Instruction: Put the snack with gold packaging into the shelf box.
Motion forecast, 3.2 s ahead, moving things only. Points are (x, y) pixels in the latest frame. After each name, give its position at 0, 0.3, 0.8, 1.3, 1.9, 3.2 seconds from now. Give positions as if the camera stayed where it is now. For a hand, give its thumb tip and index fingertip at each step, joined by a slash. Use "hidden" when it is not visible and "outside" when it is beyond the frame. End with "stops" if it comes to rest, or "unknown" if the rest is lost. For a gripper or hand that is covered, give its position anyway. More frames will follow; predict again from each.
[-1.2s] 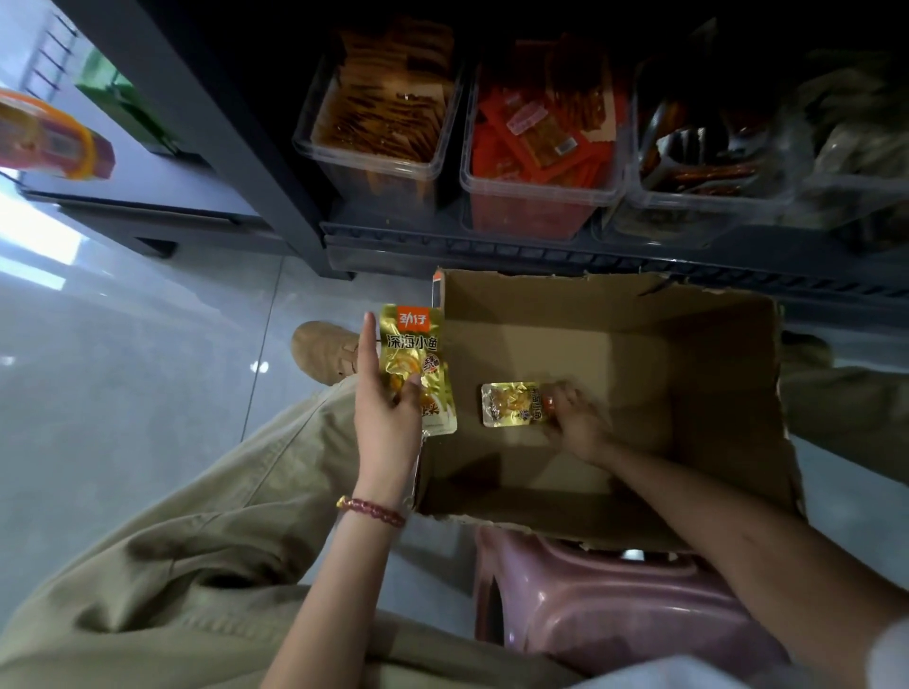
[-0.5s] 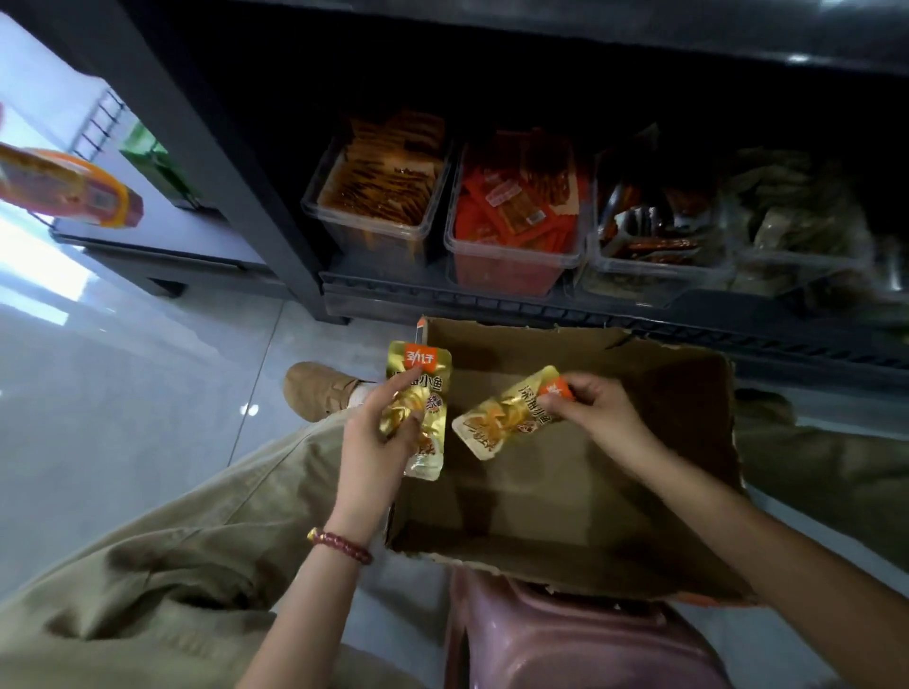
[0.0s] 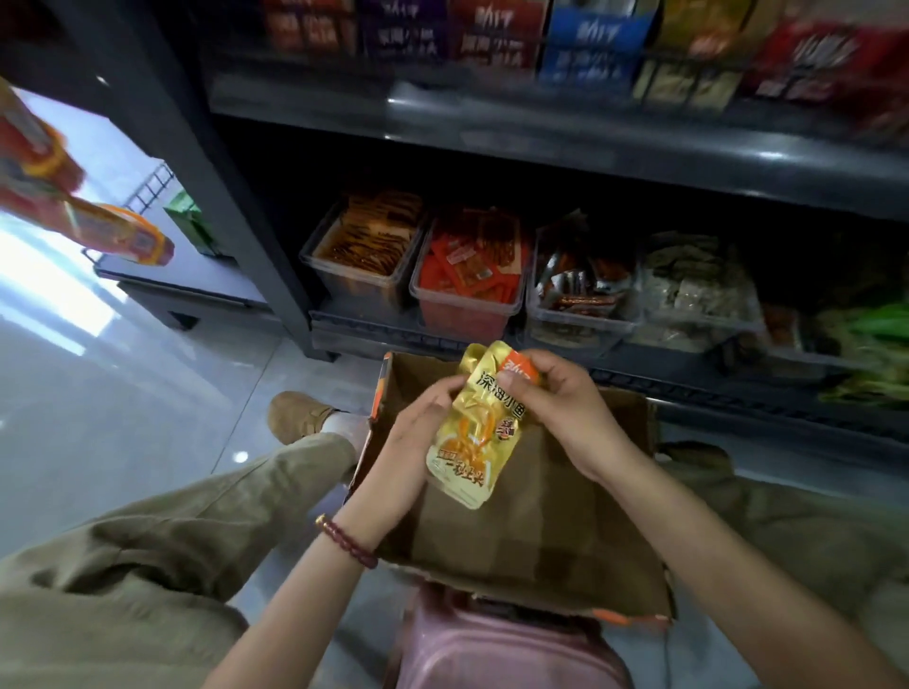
gold snack packet: (483, 423) (537, 361) outside outside outside outside
left hand: (450, 394)/(482, 382) (543, 363)/(511, 273) outside (700, 41)/outside (665, 80)/outside (665, 60)/outside
right hand: (494, 376)/(490, 367) (543, 303)/(549, 266) outside outside outside outside

